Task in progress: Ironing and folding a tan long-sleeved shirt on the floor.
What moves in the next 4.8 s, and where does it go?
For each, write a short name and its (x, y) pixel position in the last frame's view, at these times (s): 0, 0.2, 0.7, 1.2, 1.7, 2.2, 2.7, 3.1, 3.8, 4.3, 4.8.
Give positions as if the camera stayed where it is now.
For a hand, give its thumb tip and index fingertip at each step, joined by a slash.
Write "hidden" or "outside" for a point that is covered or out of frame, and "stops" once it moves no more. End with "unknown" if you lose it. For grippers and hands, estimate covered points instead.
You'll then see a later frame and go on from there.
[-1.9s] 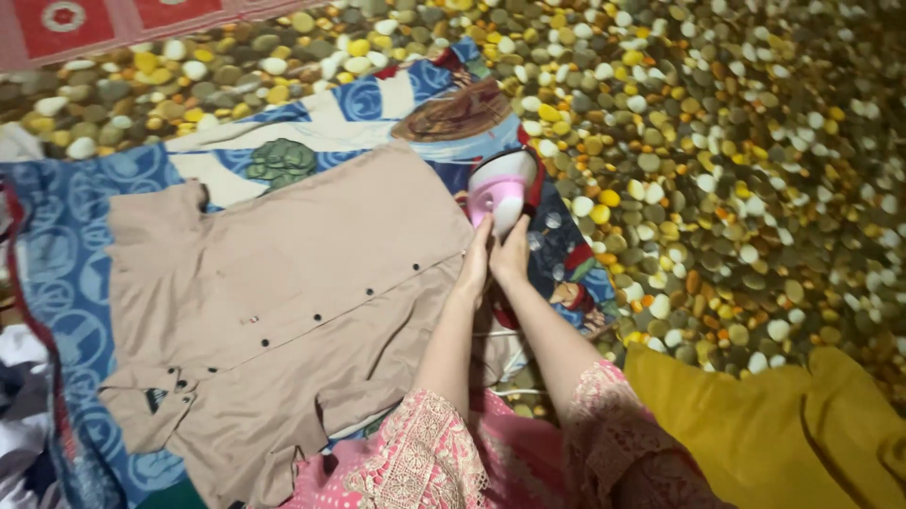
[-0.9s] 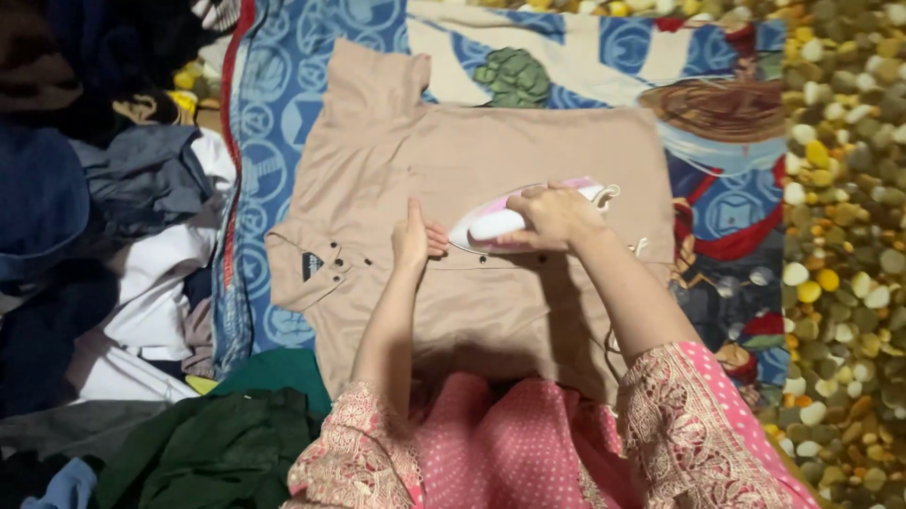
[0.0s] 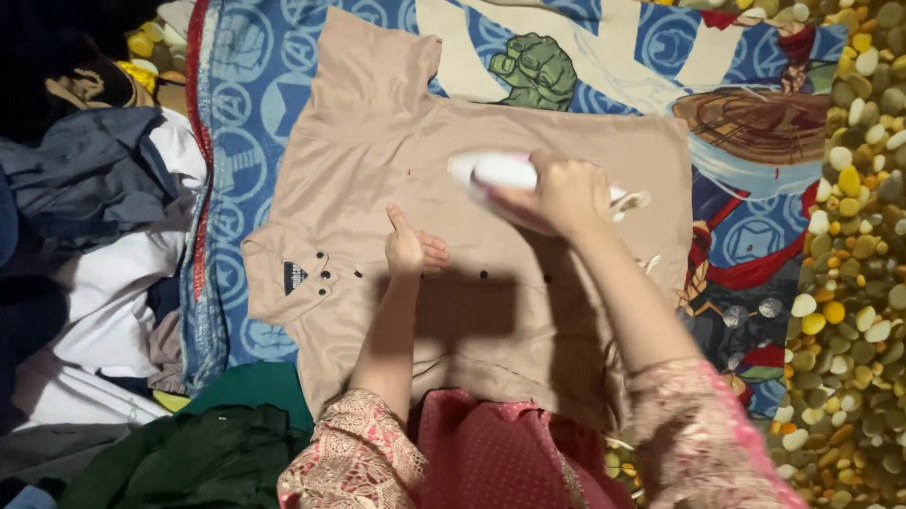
pink and white clothes iron: (527, 187) (515, 177) (507, 165) (500, 172) (503, 209) (488, 212) (492, 206) (508, 221) (499, 222) (490, 208) (544, 215)
left hand: (387, 206)/(439, 247) (389, 209)/(441, 250) (392, 212)/(441, 256) (386, 211)/(438, 257) (368, 214)/(406, 252) (328, 224)/(371, 254) (336, 226)/(379, 253) stops
right hand: (492, 192)/(530, 167) (482, 176)/(521, 157) (471, 153)/(520, 146) (465, 167)/(509, 151) (474, 251)/(495, 211) (456, 255)/(477, 217) (455, 213)/(492, 190) (480, 260)/(499, 223) (464, 262)/(487, 224) (452, 215)/(494, 194) (508, 227)/(541, 197)

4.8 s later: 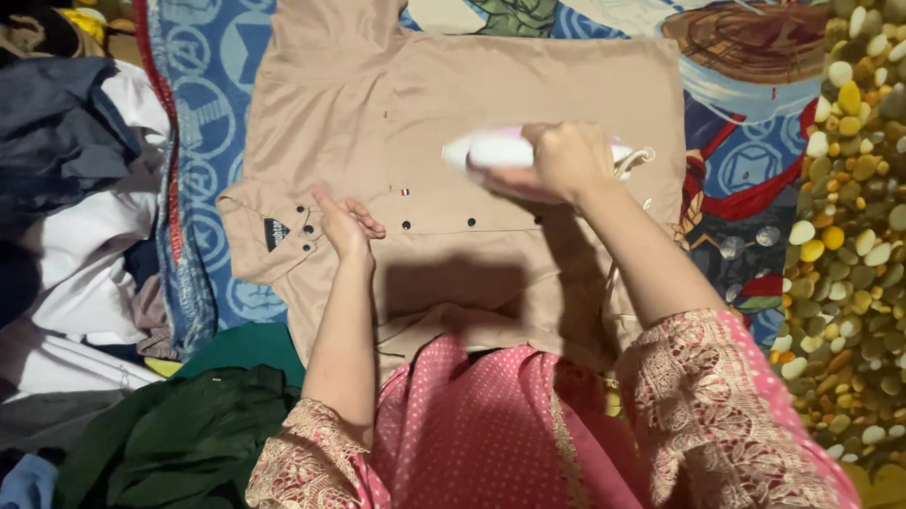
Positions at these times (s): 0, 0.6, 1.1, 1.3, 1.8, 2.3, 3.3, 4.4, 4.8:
pink and white clothes iron: (528, 160) (607, 172) (655, 174) (663, 184) (662, 158) (654, 135) (644, 123) (676, 127) (637, 150)
left hand: (310, 190)/(360, 215) (316, 184)/(362, 209) (381, 155)/(419, 184) (378, 156)/(417, 184) (385, 157)/(423, 188) (389, 159)/(424, 189) (389, 160)/(425, 193) (387, 159)/(424, 190) (381, 164)/(419, 195)
right hand: (489, 174)/(524, 139) (570, 186)/(602, 150) (619, 177)/(668, 156) (626, 185)/(678, 169) (650, 125)/(697, 141) (641, 100)/(691, 116) (628, 93)/(681, 102) (671, 100)/(716, 108) (605, 159)/(651, 133)

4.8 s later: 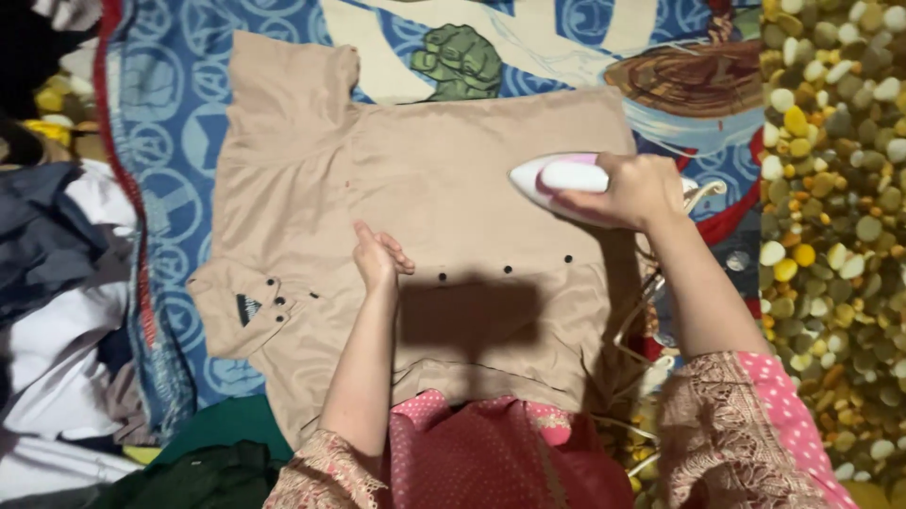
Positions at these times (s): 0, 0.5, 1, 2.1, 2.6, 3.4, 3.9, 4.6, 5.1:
pink and white clothes iron: (590, 187) (521, 171) (491, 159) (417, 183) (397, 172) (414, 174) (412, 169) (418, 208) (391, 214)
left hand: (353, 223)/(392, 248) (350, 226)/(389, 251) (346, 227)/(388, 251) (348, 225)/(388, 253) (351, 228)/(392, 257) (352, 230)/(392, 259) (350, 231)/(392, 258) (275, 248)/(318, 262) (277, 255)/(318, 271)
right hand: (560, 200)/(602, 169) (486, 171)/(537, 152) (461, 147)/(511, 126) (382, 194)/(423, 159) (366, 165)/(417, 148) (383, 168)/(426, 147) (382, 159)/(429, 139) (388, 252)/(407, 200) (355, 241)/(391, 203)

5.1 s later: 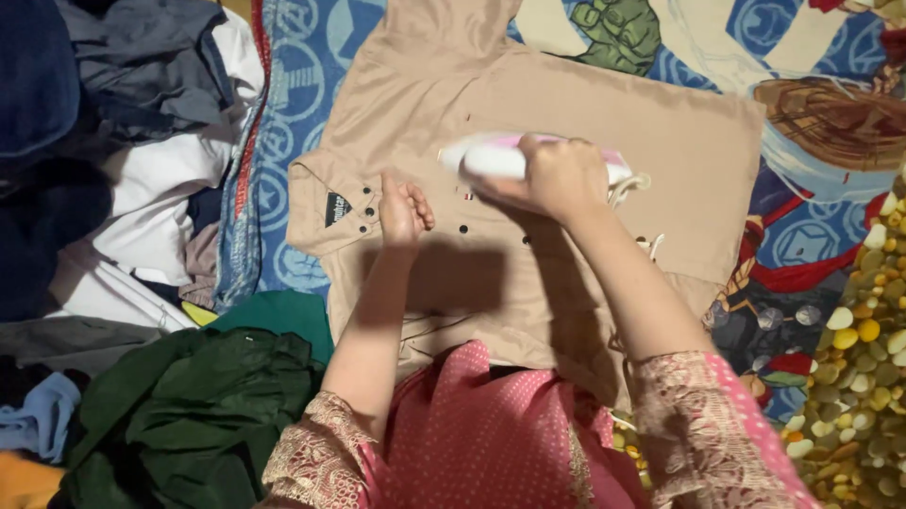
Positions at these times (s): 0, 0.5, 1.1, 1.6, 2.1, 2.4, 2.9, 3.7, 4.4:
pink and white clothes iron: (527, 167) (501, 173) (461, 180) (448, 176) (436, 184) (425, 184) (412, 171) (395, 164) (456, 153)
left hand: (381, 169)/(414, 198) (333, 180)/(335, 206) (356, 193)/(342, 206) (361, 193)/(349, 206) (342, 183)/(345, 200) (325, 194)/(322, 188) (329, 193)/(325, 190) (332, 194)/(326, 190) (387, 75)/(366, 66)
right hand: (484, 181)/(528, 156) (464, 176)/(505, 153) (421, 210)/(456, 176) (410, 187)/(451, 162) (387, 207)/(432, 180) (378, 205)/(421, 174) (372, 175)/(418, 155) (365, 161)/(407, 145) (423, 179)/(466, 156)

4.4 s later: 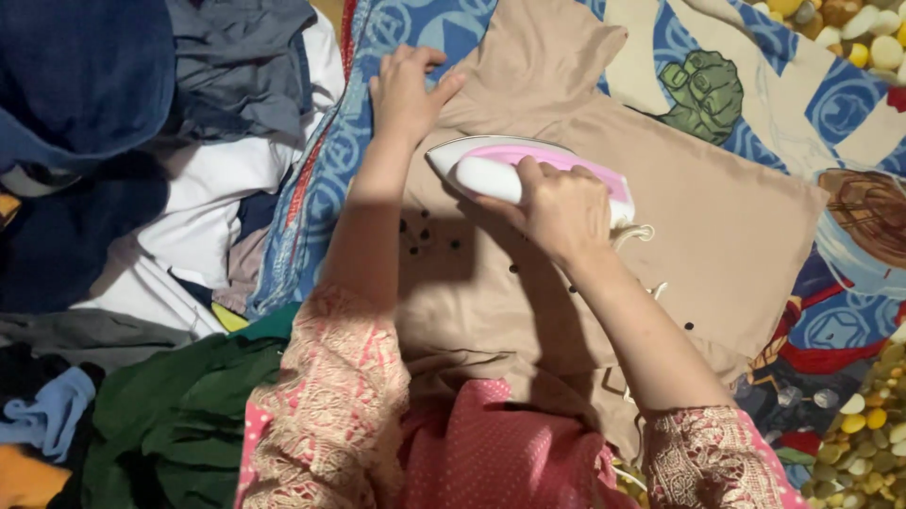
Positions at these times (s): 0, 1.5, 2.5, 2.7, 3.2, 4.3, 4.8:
pink and white clothes iron: (524, 178) (520, 142) (642, 206) (674, 189) (674, 265) (794, 275) (819, 305)
left hand: (458, 75)/(437, 60) (403, 152)/(396, 154) (417, 159)/(408, 140) (515, 193)/(521, 182) (571, 237)/(574, 235) (573, 239)/(575, 237) (631, 272)/(636, 265)
right hand: (482, 200)/(533, 183) (470, 146)/(524, 135) (627, 198)/(684, 191) (669, 162)/(722, 174) (649, 266)/(691, 249) (798, 257)/(844, 273) (835, 345)/(892, 335)

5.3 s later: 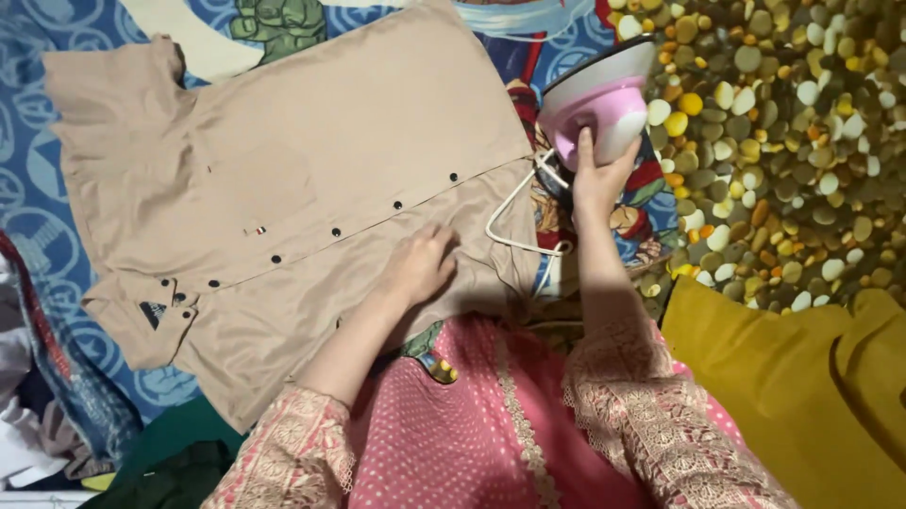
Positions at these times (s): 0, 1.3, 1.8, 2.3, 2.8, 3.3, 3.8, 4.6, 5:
tan button-up shirt: (304, 212) (304, 212) (304, 212) (281, 241) (271, 254) (286, 240) (292, 200) (168, 15) (237, 127)
left hand: (453, 256)/(453, 238) (450, 286)/(450, 270) (482, 293)/(480, 279) (478, 332)/(475, 315) (326, 362)/(320, 344) (310, 396)/(274, 376) (190, 369)/(176, 350) outside (105, 400)/(79, 371)
right hand: (583, 131)/(630, 121) (510, 223)/(528, 204) (537, 328)/(550, 319) (556, 354)/(568, 344) (431, 361)/(425, 328) (404, 347)/(390, 328) (471, 231)/(473, 217) outside (465, 201)/(436, 184)

